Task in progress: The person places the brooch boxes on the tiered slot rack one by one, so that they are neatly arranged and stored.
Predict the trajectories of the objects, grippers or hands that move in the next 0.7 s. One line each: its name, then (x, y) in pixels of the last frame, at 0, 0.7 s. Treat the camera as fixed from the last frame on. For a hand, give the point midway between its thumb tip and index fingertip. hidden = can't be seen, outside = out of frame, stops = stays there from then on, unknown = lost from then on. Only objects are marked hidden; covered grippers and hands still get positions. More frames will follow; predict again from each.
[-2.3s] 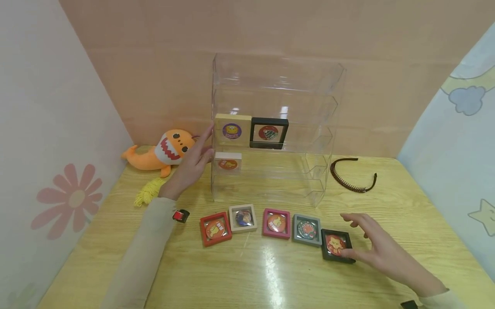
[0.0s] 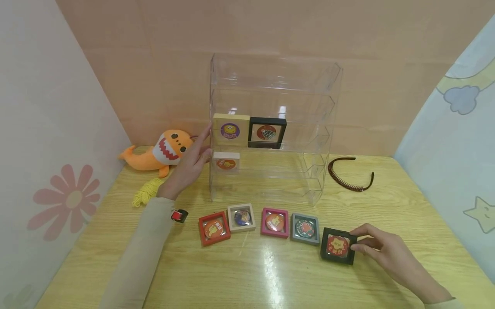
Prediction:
small black brooch box with red star badge: (339, 245) (334, 231)
right hand: (358, 247) (356, 235)

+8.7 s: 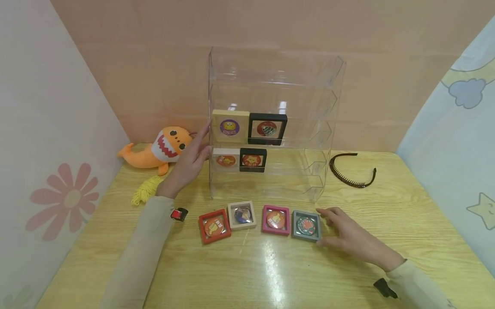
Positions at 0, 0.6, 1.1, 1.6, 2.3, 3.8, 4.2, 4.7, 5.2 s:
gray-blue brooch box: (306, 226) (308, 226) (310, 227) (310, 229) (310, 225) (289, 166) (286, 156) (282, 160) (279, 162)
right hand: (321, 227) (321, 232) (323, 234) (326, 229) (328, 225) (309, 165) (304, 154) (297, 157) (294, 159)

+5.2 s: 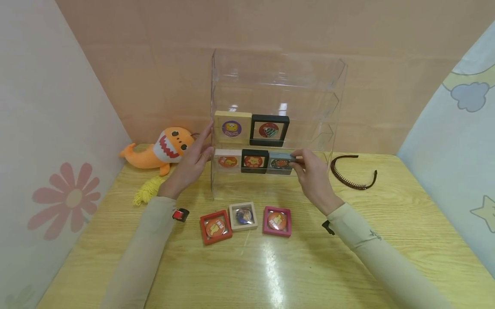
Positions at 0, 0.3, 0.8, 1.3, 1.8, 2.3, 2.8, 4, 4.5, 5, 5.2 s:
right hand: (296, 161) (296, 161) (300, 161) (310, 170) (309, 191) (304, 218) (297, 226) (291, 227) (294, 230) (298, 225) (299, 225)

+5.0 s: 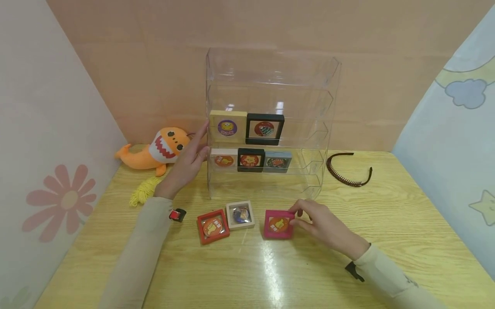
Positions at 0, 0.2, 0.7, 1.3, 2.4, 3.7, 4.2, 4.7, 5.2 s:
magenta brooch box: (279, 224) (280, 225) (286, 221) (299, 201) (311, 160) (306, 155) (304, 160) stops
right hand: (294, 223) (295, 223) (301, 218) (319, 200) (335, 158) (325, 152) (322, 157) stops

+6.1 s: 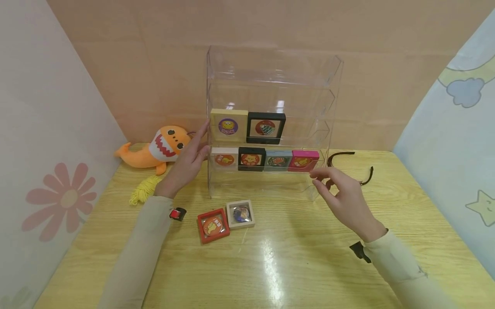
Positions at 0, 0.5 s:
right hand: (319, 180) (299, 199)

